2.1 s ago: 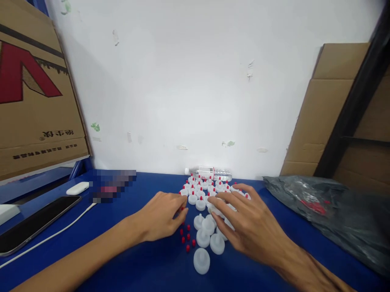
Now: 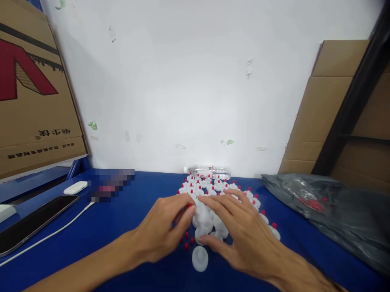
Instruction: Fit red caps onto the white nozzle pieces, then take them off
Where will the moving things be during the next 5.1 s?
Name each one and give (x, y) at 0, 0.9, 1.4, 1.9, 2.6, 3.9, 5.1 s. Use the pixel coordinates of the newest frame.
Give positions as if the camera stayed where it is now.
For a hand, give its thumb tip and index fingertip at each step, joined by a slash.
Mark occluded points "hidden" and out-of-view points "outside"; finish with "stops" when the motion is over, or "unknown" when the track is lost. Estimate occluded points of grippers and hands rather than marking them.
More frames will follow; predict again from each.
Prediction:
white nozzle piece: (215, 242) (215, 242) (217, 240) (218, 264) stops
left hand: (194, 209)/(192, 220) (183, 210)/(175, 215) (185, 205)/(174, 218) (178, 193)/(175, 199) (192, 214)/(188, 215) (181, 207)/(186, 211) (194, 210)/(190, 211)
right hand: (201, 234)/(199, 201) (212, 221)/(207, 214) (212, 242)/(210, 244) (212, 244)/(212, 248) (201, 243)/(196, 201) (239, 263)/(233, 256) (208, 227)/(199, 197)

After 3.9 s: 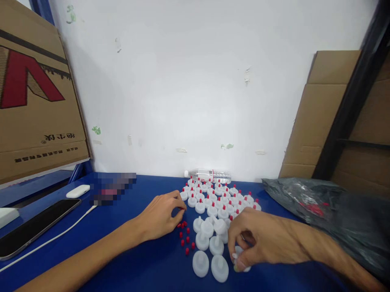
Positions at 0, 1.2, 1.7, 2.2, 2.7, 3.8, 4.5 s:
white nozzle piece: hidden (201, 211) (220, 219) (239, 226) (243, 230) stops
left hand: (182, 211)/(187, 215) (195, 213)/(191, 214) (190, 211)/(181, 229) (181, 199)/(182, 204) (182, 205)/(185, 210) (202, 231)/(197, 237) (193, 212)/(184, 231)
right hand: (240, 267)/(233, 260) (209, 231)/(200, 201) (224, 215)/(213, 212) (232, 224)/(233, 222) (239, 217)/(240, 222) (205, 244)/(203, 229) (217, 215)/(212, 211)

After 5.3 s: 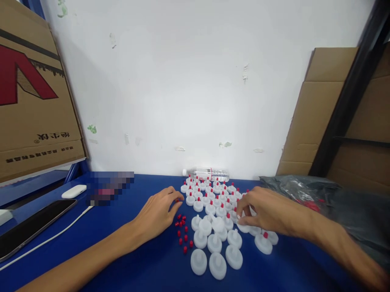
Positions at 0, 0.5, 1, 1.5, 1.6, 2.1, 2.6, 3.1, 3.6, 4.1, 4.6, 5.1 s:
left hand: (180, 201)/(184, 203) (185, 208)/(185, 214) (202, 230)/(197, 229) (199, 220)/(191, 235) (198, 216)/(189, 234) (195, 229)/(189, 244) (177, 196)/(165, 218) (184, 195)/(183, 201) (184, 200)/(184, 204) (187, 198)/(181, 210) (185, 201)/(180, 209) (182, 200)/(178, 211)
right hand: (242, 221)/(241, 223) (232, 214)/(230, 216) (210, 224)/(203, 222) (204, 226)/(200, 218) (204, 221)/(201, 215) (202, 243)/(202, 236) (230, 200)/(218, 203) (228, 210)/(227, 210) (227, 207)/(231, 212) (245, 176)/(255, 190) (246, 180)/(249, 190) (255, 183)/(255, 191)

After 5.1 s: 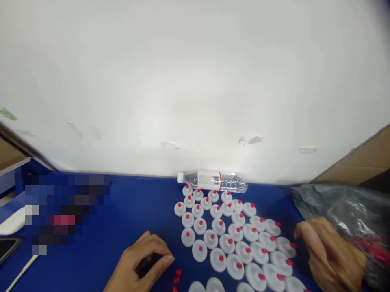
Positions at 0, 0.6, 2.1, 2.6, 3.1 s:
left hand: (175, 257)/(170, 270) (177, 261)/(173, 266) outside unknown
right hand: (307, 232)/(302, 242) (291, 227)/(288, 238) unknown

